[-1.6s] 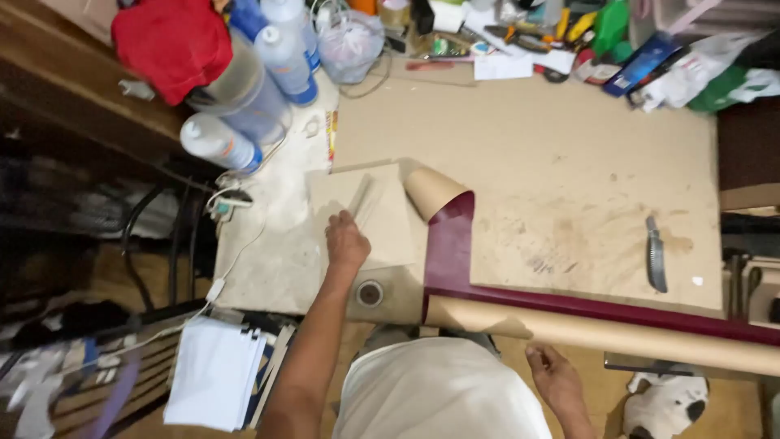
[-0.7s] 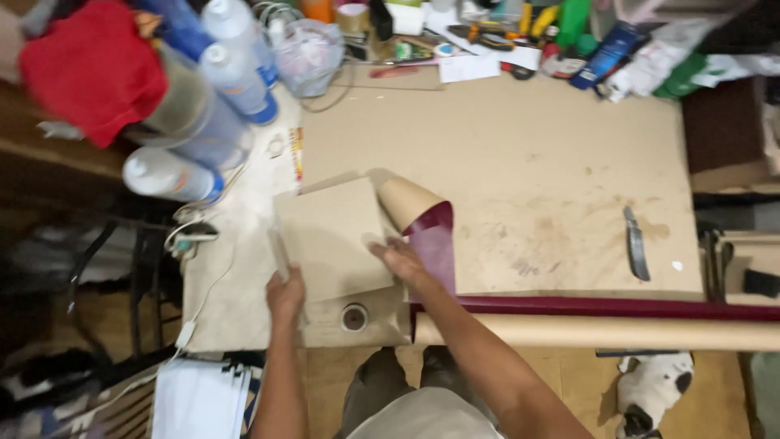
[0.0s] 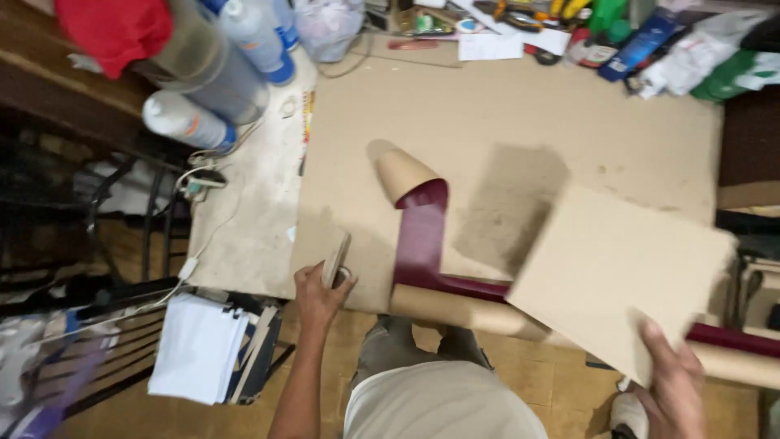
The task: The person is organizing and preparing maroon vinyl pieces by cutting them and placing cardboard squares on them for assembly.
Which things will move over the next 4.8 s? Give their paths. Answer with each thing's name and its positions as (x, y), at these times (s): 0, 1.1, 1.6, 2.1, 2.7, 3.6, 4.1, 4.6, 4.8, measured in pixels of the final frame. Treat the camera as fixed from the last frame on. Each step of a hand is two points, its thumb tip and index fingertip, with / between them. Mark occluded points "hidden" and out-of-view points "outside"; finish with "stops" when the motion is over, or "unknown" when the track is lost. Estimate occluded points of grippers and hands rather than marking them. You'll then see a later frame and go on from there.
bundle of cardboard strips: (335, 262) (548, 263) (660, 249) (699, 265) (757, 355) (409, 273) (311, 254) (324, 236) (337, 242)
stack of cardboard squares: (622, 278) (609, 301) (740, 418) outside (682, 314) (677, 413) outside (588, 381) (566, 317)
small tape roll: (341, 277) (593, 295) (721, 393) (698, 417) (659, 290) (660, 375) (660, 425) (579, 345) (548, 288)
gray utility knife: (639, 250) (639, 250) (639, 250) (697, 274) outside (714, 432) outside (590, 381) (567, 317)
roll of maroon vinyl: (536, 311) (536, 311) (536, 311) (536, 311) (536, 311) (552, 297) (442, 264) (453, 262) (452, 261)
left hand: (355, 281)/(334, 265) (579, 277)/(561, 257) (669, 273)/(638, 253) (701, 292)/(671, 265) (734, 376)/(728, 336) (412, 293)/(410, 267) (311, 275)/(308, 255) (315, 250)/(320, 234) (330, 267)/(337, 232)
right hand: (643, 321)/(643, 311) (657, 355)/(638, 339) outside outside (731, 380)/(698, 366) unknown

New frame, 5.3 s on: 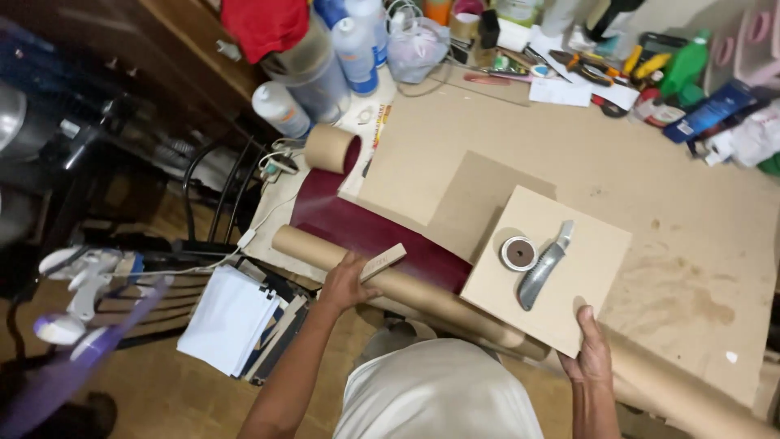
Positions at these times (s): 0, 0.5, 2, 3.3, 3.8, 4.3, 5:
bundle of cardboard strips: (369, 270) (358, 262) (396, 226) hidden hidden (459, 305) (467, 265)
stack of cardboard squares: (548, 268) (524, 254) (457, 262) outside outside outside outside
small tape roll: (518, 254) (495, 241) (429, 247) outside outside outside outside
gray utility knife: (544, 267) (521, 252) (458, 262) outside outside outside outside
roll of maroon vinyl: (451, 293) (425, 289) (528, 320) hidden hidden (495, 315) (523, 271)
left hand: (380, 295)/(372, 264) (369, 267)/(359, 272) (409, 237)/(411, 239) unknown
right hand: (586, 310)/(567, 293) (565, 289)/(546, 275) (499, 295)/(490, 284) outside outside outside (632, 307)/(618, 281)

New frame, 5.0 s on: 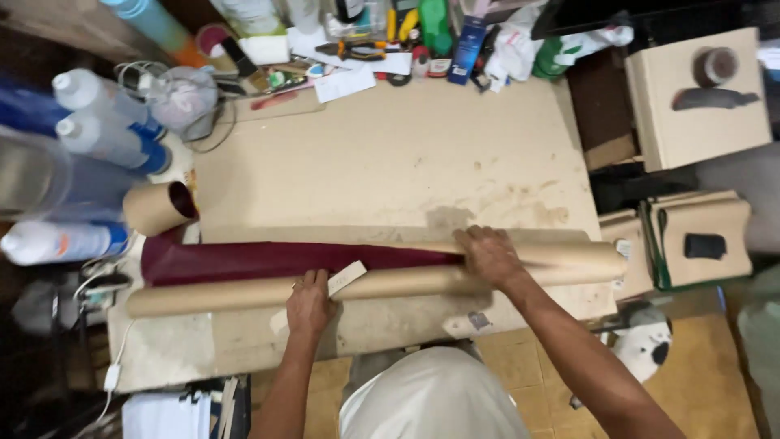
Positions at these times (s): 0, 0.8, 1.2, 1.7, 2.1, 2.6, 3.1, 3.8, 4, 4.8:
bundle of cardboard strips: (328, 289) (296, 368) (289, 362) (301, 337) (292, 302) (328, 161) (370, 128) (381, 104) (368, 142) (327, 108)
roll of maroon vinyl: (378, 268) (376, 283) (365, 271) (370, 237) (363, 236) (383, 231) (399, 224) (409, 196) (408, 192) (384, 185)
left hand: (328, 302)/(325, 282) (297, 379)/(303, 337) (280, 366)/(288, 350) (299, 359)/(293, 330) (312, 320)/(300, 288) (341, 165)/(334, 137) (376, 136)/(370, 132) (386, 119)/(376, 105) (371, 141)/(367, 129) (332, 116)/(322, 117)
right hand: (473, 257)/(457, 238) (436, 195)/(440, 196) (447, 182)/(446, 179) (462, 134)/(460, 125) (478, 165)/(485, 147) (561, 253)/(587, 242) (585, 246)/(585, 254) (499, 141)/(507, 132) (506, 118)/(514, 101) (504, 110)/(514, 95)

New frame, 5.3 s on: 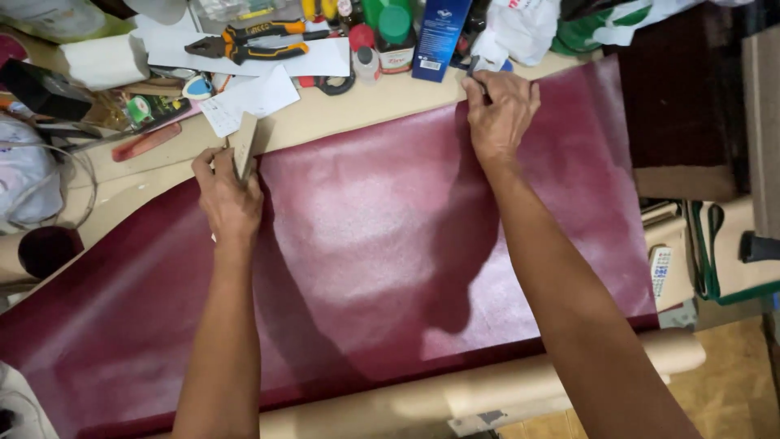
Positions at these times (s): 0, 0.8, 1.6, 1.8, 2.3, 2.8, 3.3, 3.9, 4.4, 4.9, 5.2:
bundle of cardboard strips: (240, 159) (216, 147) (210, 158) (210, 159) (204, 161) (336, 385) outside outside outside (244, 416) (241, 427)
roll of maroon vinyl: (341, 256) (352, 254) (361, 258) (358, 258) (359, 257) (350, 287) (355, 337) (328, 358) (315, 385) (319, 360) (342, 365)
left hand: (250, 168)/(234, 149) (227, 160)/(213, 167) (223, 171)/(207, 178) (224, 170)/(210, 171) (221, 166)/(207, 182) (348, 394)/(339, 369) outside outside/(194, 437) outside/(210, 437) (256, 436)/(226, 410) outside/(229, 423)
right hand: (466, 79)/(476, 77) (508, 154)/(538, 119) (499, 157)/(531, 118) (498, 156)/(530, 117) (503, 136)/(528, 95) (510, 141)/(536, 102) (468, 274)/(479, 235) (459, 334)/(460, 287) (352, 395)/(345, 341) (684, 254)/(665, 257) outside

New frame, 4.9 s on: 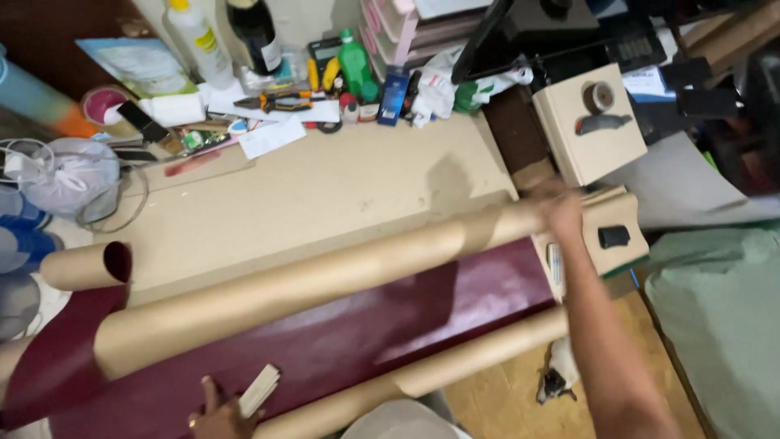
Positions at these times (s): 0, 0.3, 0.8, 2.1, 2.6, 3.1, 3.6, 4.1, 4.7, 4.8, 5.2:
bundle of cardboard strips: (253, 396) (254, 399) (252, 412) outside outside (268, 395) (327, 345) (330, 227) (313, 211) (314, 208) (332, 215)
stack of cardboard squares: (591, 124) (591, 124) (591, 124) (591, 124) (591, 124) (591, 124) (591, 124) (591, 124) (591, 124) (591, 124) (596, 149)
small tape roll: (597, 96) (605, 92) hidden outside stops
gray utility knife: (602, 123) (602, 123) (602, 123) (602, 123) (602, 123) (602, 123) (602, 123) (602, 123) (602, 123) (602, 123) (617, 197)
roll of maroon vinyl: (317, 341) (335, 342) (362, 334) (303, 334) (324, 339) (345, 334) (335, 339) (338, 288) (348, 274) (348, 270) (350, 280)
left hand: (264, 413)/(236, 392) (266, 413)/(242, 398) (274, 401)/(253, 392) outside outside/(254, 422) (289, 394)/(265, 381) (338, 361)/(329, 343) (339, 235)/(331, 221) (325, 213)/(314, 203) (324, 215)/(314, 205) (342, 219)/(339, 203)
right hand: (539, 194)/(532, 199) (594, 97)/(612, 79) (497, 135)/(498, 127) outside (523, 343)/(531, 346) (537, 348)/(552, 349) (465, 293)/(463, 282) (450, 196)/(450, 173) (537, 234)/(537, 238) (598, 219)/(591, 231) (613, 175)/(610, 183)

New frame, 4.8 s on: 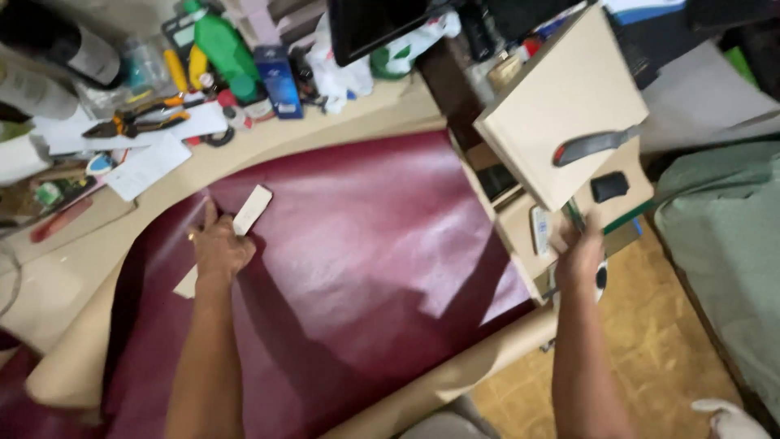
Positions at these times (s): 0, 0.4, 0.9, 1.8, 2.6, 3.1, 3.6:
bundle of cardboard strips: (229, 238) (248, 246) (215, 270) (137, 426) outside (229, 430) (289, 402)
stack of cardboard squares: (564, 107) (569, 115) (538, 214) (205, 387) (185, 408) (273, 384) (349, 347)
cardboard square: hidden hidden hidden hidden hidden (187, 402) (221, 392)
gray utility knife: (592, 145) (608, 171) (485, 243) (281, 362) (282, 392) (360, 386) (438, 356)
roll of maroon vinyl: (299, 287) (300, 301) (299, 319) (279, 308) stops
left hand: (242, 244)/(230, 232) (261, 249)/(256, 228) (224, 275)/(220, 260) (147, 421)/(148, 402) outside/(187, 421) (240, 422)/(235, 407) (308, 391)/(301, 369)
right hand: (577, 209)/(572, 216) (597, 141)/(594, 150) (576, 211)/(589, 221) (297, 353)/(305, 341) (296, 369)/(303, 361) (355, 362)/(365, 350) (422, 337)/(427, 325)

